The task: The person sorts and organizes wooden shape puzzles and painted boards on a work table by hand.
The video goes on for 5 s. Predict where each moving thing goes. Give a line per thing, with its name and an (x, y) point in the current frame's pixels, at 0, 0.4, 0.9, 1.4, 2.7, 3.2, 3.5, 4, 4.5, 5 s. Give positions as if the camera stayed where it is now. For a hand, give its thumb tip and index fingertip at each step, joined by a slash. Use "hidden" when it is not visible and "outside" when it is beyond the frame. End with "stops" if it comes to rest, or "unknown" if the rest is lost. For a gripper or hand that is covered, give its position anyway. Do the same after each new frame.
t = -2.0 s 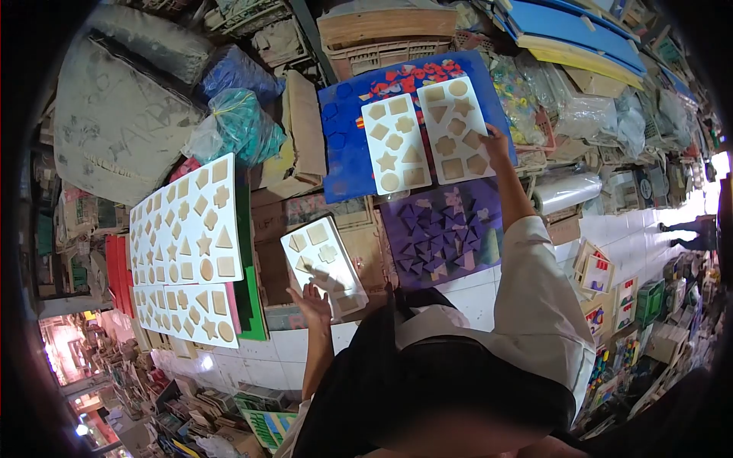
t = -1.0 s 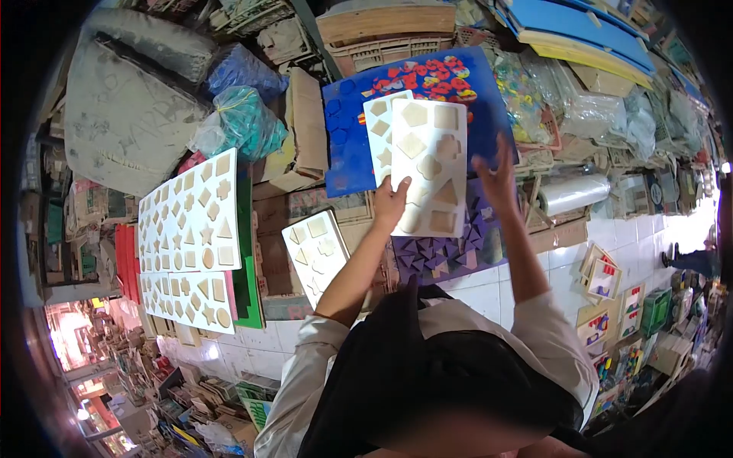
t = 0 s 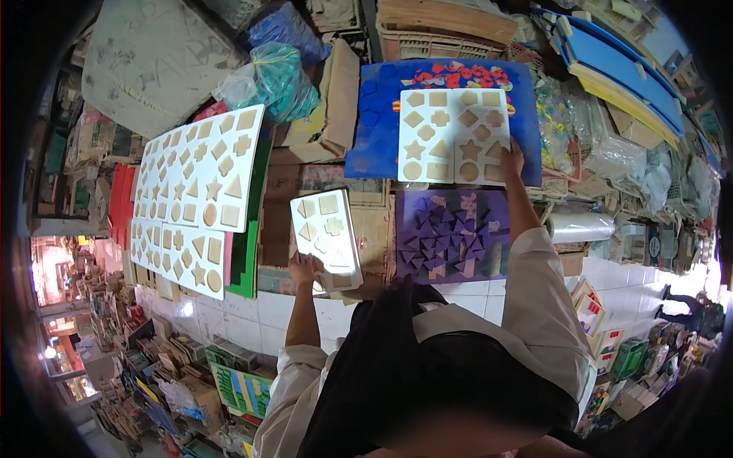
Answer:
white shape puzzle board: (323, 232) (319, 245) (370, 264) (461, 229) (531, 144) stops
white shape puzzle board: hidden hidden (327, 237) (327, 237) (327, 237) (326, 240) (322, 244) (370, 214) (384, 239) (388, 241)
left hand: (310, 256)/(297, 250) (302, 253)/(299, 255) (334, 245)/(331, 234) (425, 230)/(412, 211) (308, 264)/(290, 260) (312, 262)/(301, 257) (303, 261)/(300, 258) (314, 250)/(323, 241) (310, 244)/(298, 240) (288, 250)/(285, 246)
right hand: (504, 148)/(511, 137) (447, 172)/(457, 154) (396, 236)/(385, 230) (482, 223)/(480, 204) (551, 167)/(556, 159) (548, 162)/(562, 154) (469, 198)/(481, 181) (383, 261)/(384, 236) (400, 239)/(406, 234) (404, 236)/(407, 233)

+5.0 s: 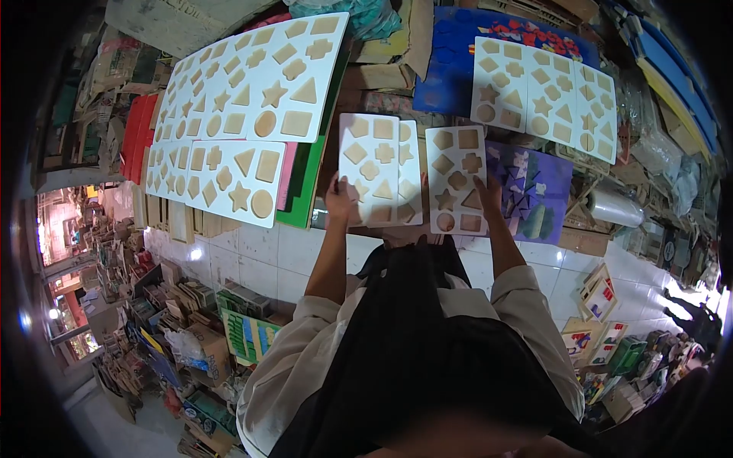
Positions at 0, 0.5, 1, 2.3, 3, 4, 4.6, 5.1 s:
white shape puzzle board: (457, 181) (455, 178) (441, 177) (441, 166) stops
white shape puzzle board: (369, 169) (347, 175) (338, 228) (344, 235) (378, 171) (401, 169) stops
white shape puzzle board: (409, 173) (409, 173) (409, 173) (457, 185) (567, 259) (624, 261) (608, 291) (596, 324)
left hand: (347, 178)/(342, 174) (317, 191)/(314, 185) (308, 240)/(309, 235) (321, 250)/(322, 244) (348, 171)/(347, 165) (559, 227)/(560, 210) (543, 246)/(557, 219) (536, 264)/(555, 247)
right hand: (474, 178)/(476, 175) (473, 174)/(476, 173) (451, 175)/(466, 171) (531, 144)/(529, 144) (616, 265)/(610, 263) (566, 272)/(569, 273) (557, 277)/(585, 274) (587, 279)/(609, 287)

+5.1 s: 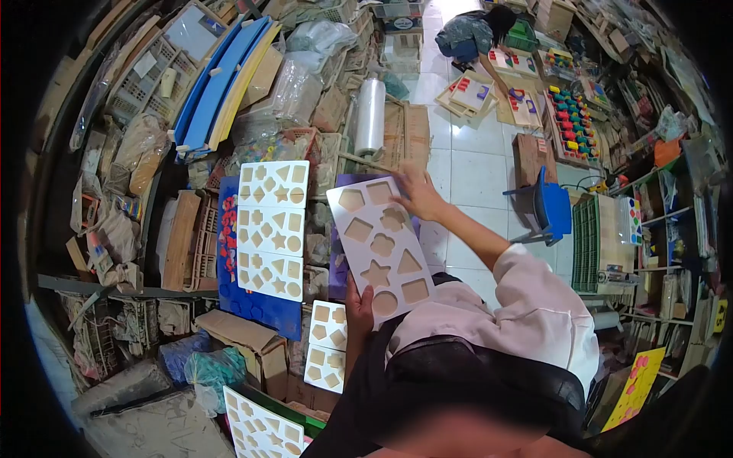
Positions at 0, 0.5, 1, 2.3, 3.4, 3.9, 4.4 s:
white shape puzzle board: (380, 246) (398, 244) (352, 200) (328, 234) (294, 256) (325, 302) (339, 369)
left hand: (369, 287)/(356, 265) (384, 287)/(372, 265) (369, 255)/(344, 242) (325, 290)/(350, 260) (333, 288)/(311, 268) (326, 331)/(309, 326) (349, 388)/(345, 387)
right hand: (392, 202)/(396, 168) (393, 182)/(396, 158) (379, 248)/(371, 211) (351, 317)/(324, 289) (344, 267)/(332, 234) (333, 290)/(333, 289) (346, 345)/(351, 345)

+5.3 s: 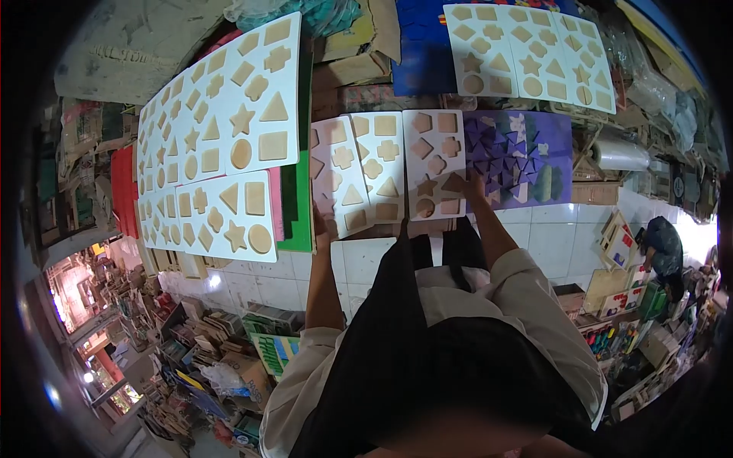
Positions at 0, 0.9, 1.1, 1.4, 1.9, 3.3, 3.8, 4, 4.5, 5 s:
white shape puzzle board: (435, 164) (396, 162) (398, 160) (386, 163) (395, 164) (401, 169) (402, 170) (405, 169) (393, 165) (393, 165)
white shape puzzle board: (379, 167) (379, 167) (379, 167) (379, 167) (379, 167) (347, 161) (343, 168) (342, 169) (334, 173) (334, 173)
white shape puzzle board: (336, 176) (356, 237) (367, 225) (437, 173) (456, 162) stops
left hand: (318, 204)/(316, 197) (333, 267)/(324, 254) (342, 255)/(334, 242) (403, 198)/(393, 181) (387, 198)/(380, 175) (404, 145)/(370, 127) (399, 141)/(366, 123) (400, 139)/(367, 120) (404, 213)/(371, 188) (384, 217)/(341, 222)
right hand: (452, 176)/(463, 170) (418, 178)/(428, 166) (418, 181)/(432, 164) (459, 191)/(458, 181) (474, 172)/(478, 156) (466, 179)/(473, 167) (467, 180)/(473, 167) (466, 180)/(471, 168) (471, 174)/(470, 169) (471, 173)/(470, 168)

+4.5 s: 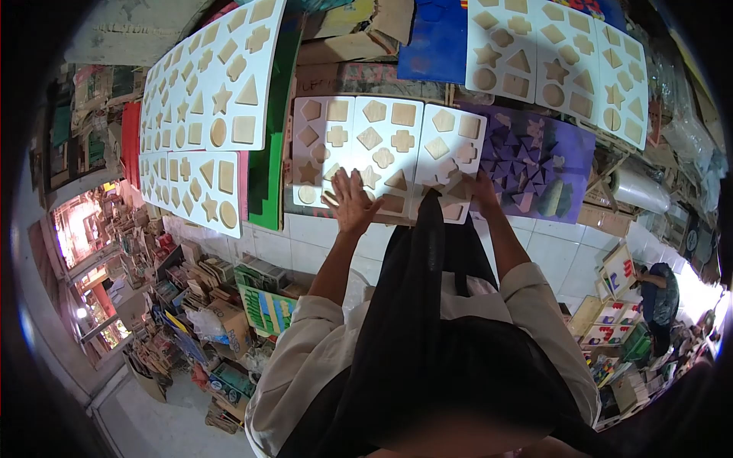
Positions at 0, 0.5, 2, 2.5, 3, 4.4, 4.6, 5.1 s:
white shape puzzle board: (448, 163) (449, 163) (377, 128) (506, 141) (486, 141) (436, 83) (435, 77) (520, 91)
left hand: (384, 203)/(353, 172) (364, 203)/(321, 201) (295, 228)/(301, 215) (392, 197)/(400, 188) (441, 202)/(444, 188) (403, 135)/(405, 126) (404, 129)/(409, 123) (459, 154)/(456, 136)
right hand: (464, 176)/(466, 169) (466, 174)/(468, 168) (425, 132)/(416, 127) (538, 160)/(528, 154) (515, 173)/(503, 163) (468, 104)/(466, 95) (469, 99)/(467, 90) (546, 140)/(550, 123)

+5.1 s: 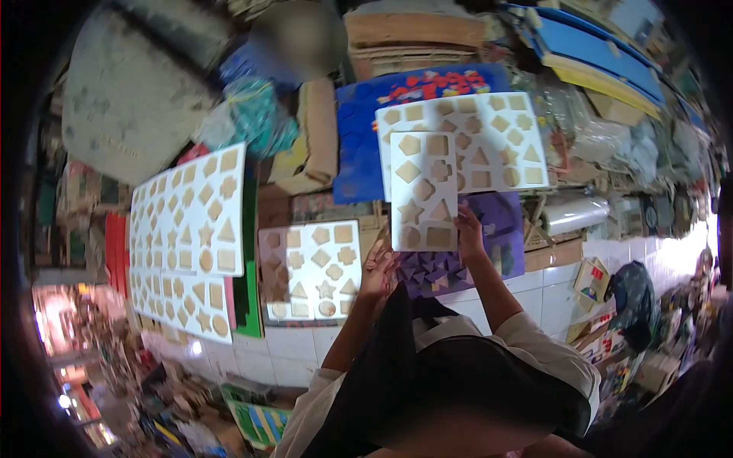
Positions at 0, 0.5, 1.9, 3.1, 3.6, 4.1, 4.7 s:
white shape puzzle board: (424, 191) (486, 154) (478, 82) (473, 85) (492, 106) (478, 38) (413, 7)
right hand: (453, 221)/(453, 207) (513, 185)/(513, 173) (523, 99)/(522, 93) (515, 92)/(516, 94) (542, 143)/(536, 138) (501, 98)/(503, 87) (404, 30)/(407, 26)

